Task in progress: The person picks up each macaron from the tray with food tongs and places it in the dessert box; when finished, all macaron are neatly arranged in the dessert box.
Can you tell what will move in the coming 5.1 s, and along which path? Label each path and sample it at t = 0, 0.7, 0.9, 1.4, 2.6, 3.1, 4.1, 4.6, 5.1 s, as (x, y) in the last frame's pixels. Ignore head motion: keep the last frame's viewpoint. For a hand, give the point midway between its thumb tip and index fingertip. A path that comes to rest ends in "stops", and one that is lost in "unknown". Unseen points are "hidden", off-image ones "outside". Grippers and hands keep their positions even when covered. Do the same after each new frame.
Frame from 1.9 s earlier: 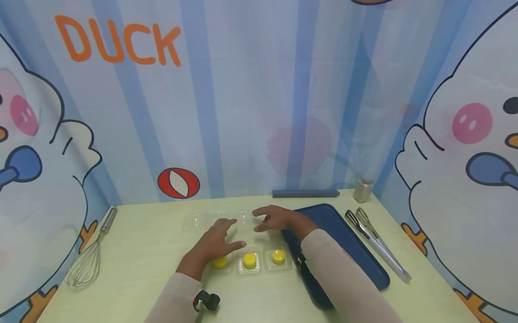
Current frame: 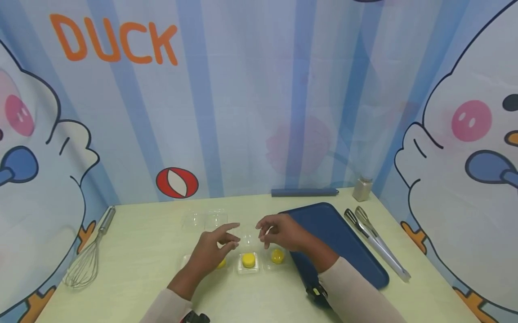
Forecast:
clear plastic dome lid: (248, 236) (251, 236) (251, 238) (251, 242) (249, 254) stops
left hand: (240, 228) (244, 233) (246, 234) (246, 237) (245, 250) stops
right hand: (258, 230) (260, 230) (259, 231) (257, 236) (255, 247) stops

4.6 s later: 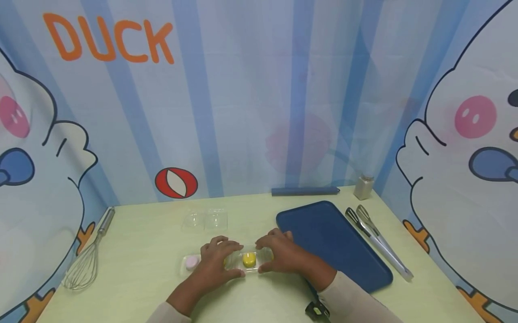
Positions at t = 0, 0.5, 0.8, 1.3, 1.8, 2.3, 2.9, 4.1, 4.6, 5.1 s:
left hand: (244, 252) (245, 252) (243, 248) (233, 237) (223, 233) (218, 226) (217, 220) stops
right hand: (257, 252) (256, 251) (256, 250) (256, 246) (252, 240) (248, 223) (235, 216) (225, 220) stops

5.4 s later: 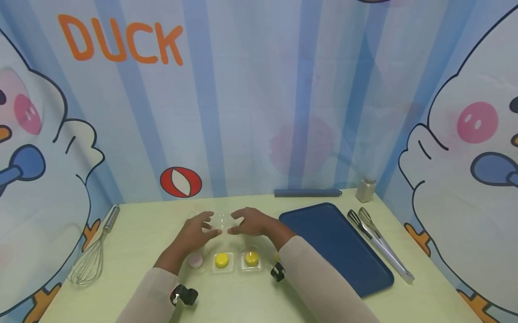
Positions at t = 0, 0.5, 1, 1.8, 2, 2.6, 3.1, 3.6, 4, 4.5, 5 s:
clear plastic dome lid: (223, 222) (225, 223) (225, 224) (227, 232) (227, 234) (228, 233) (228, 234) (226, 237) (226, 240) (223, 247) (222, 254)
left hand: (220, 217) (221, 220) (219, 219) (222, 222) (220, 223) (223, 228) (222, 230) (218, 237) (225, 236) (223, 242) (224, 247)
right hand: (231, 218) (235, 219) (236, 223) (238, 223) (240, 225) (237, 224) (238, 226) (236, 231) (233, 232) (230, 240) (229, 246)

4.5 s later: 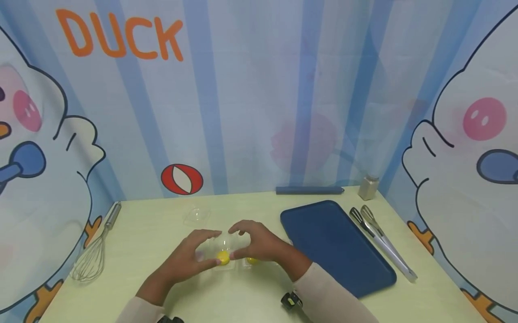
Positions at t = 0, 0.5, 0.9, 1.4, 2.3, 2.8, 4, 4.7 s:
clear plastic dome lid: (224, 245) (223, 252) stops
right hand: (231, 237) (230, 244) (230, 246) (231, 247) (233, 249) (234, 249) (233, 248) (230, 240)

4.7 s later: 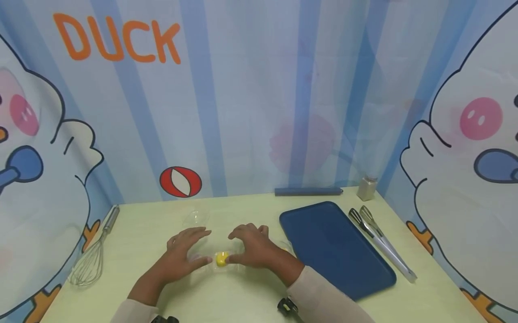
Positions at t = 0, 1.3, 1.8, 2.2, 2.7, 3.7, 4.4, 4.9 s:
left hand: (215, 237) (198, 217) (197, 217) (198, 216) (197, 214) stops
right hand: (229, 242) (215, 223) (212, 217) (210, 207) (213, 203) (212, 212) stops

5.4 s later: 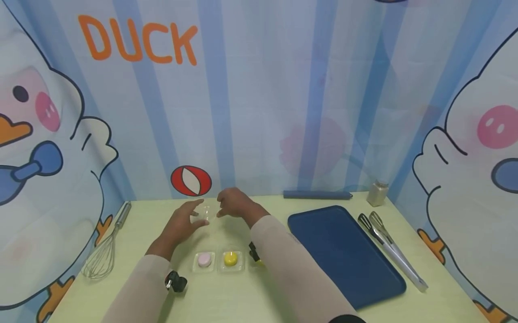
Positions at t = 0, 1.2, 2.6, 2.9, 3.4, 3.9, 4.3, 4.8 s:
clear plastic dome lid: (207, 213) (214, 223) (214, 224) (214, 224) (214, 222) (213, 225) (212, 229) (208, 244)
left hand: (210, 207) (214, 215) (212, 218) (212, 219) (214, 218) (212, 220) (211, 226) (209, 237)
right hand: (221, 205) (226, 213) (225, 216) (225, 216) (228, 220) (225, 226) (222, 228) (216, 238)

